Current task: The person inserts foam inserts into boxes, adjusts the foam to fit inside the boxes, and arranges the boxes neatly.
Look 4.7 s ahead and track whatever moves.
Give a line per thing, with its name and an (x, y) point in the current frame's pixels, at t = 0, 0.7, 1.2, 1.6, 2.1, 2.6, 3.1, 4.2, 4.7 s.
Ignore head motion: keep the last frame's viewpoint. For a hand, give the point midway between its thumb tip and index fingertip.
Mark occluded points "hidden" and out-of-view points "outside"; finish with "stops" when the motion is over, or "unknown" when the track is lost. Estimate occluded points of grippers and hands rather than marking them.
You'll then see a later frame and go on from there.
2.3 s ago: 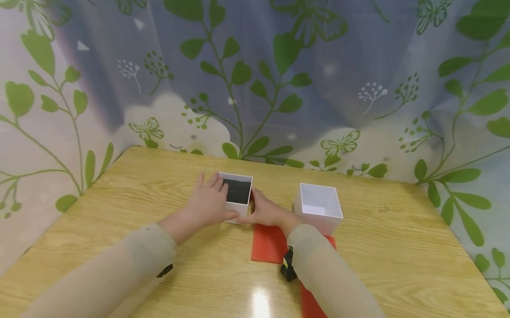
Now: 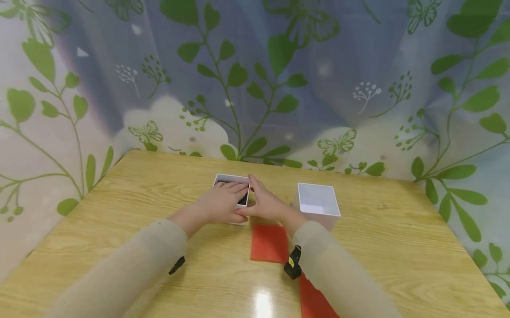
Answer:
left hand: (249, 201) (250, 201) (250, 194) (259, 184) (286, 198) (302, 194) (303, 193) unknown
right hand: (244, 189) (318, 180) (328, 193) (329, 194) (335, 205) (333, 225) (326, 247) (322, 269) (316, 286)

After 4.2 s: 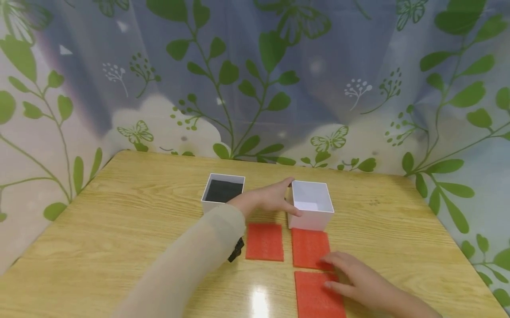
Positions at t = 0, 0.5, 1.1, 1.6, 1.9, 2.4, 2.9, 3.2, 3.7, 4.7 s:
red foam square: (318, 296) (318, 296) (317, 299) (318, 299) (318, 299) (323, 282) (323, 257) (325, 246) (326, 234) (320, 216)
right hand: (316, 266) (310, 283) (306, 293) (307, 292) (307, 292) (314, 275) (315, 251) (318, 242) (320, 231) (314, 213)

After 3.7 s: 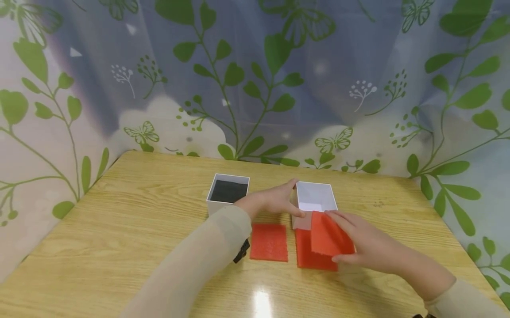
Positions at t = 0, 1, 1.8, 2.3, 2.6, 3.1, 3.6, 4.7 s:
red foam square: (331, 235) (325, 217) (316, 199) (314, 198) (314, 197) (314, 197) (314, 197) (308, 196)
right hand: (324, 231) (319, 213) (311, 195) (309, 193) (309, 193) (309, 194) (310, 194) (295, 191)

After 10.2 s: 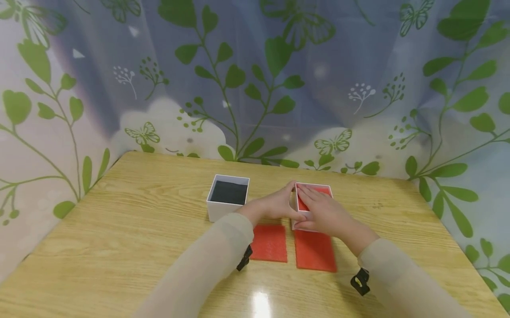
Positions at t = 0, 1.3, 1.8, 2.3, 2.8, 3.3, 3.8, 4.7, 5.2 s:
right hand: (294, 205) (296, 215) (295, 218) (318, 214) (324, 218) (322, 218) (318, 211) (320, 215) (321, 217)

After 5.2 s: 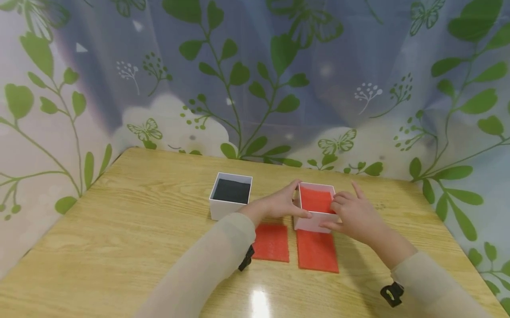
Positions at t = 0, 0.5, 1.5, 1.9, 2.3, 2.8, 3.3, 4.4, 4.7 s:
red foam square: (317, 251) (317, 251) (317, 251) (317, 251) (317, 251) (316, 252) (318, 260) stops
right hand: (324, 218) (312, 219) (301, 211) (313, 226) (311, 245) (309, 252) stops

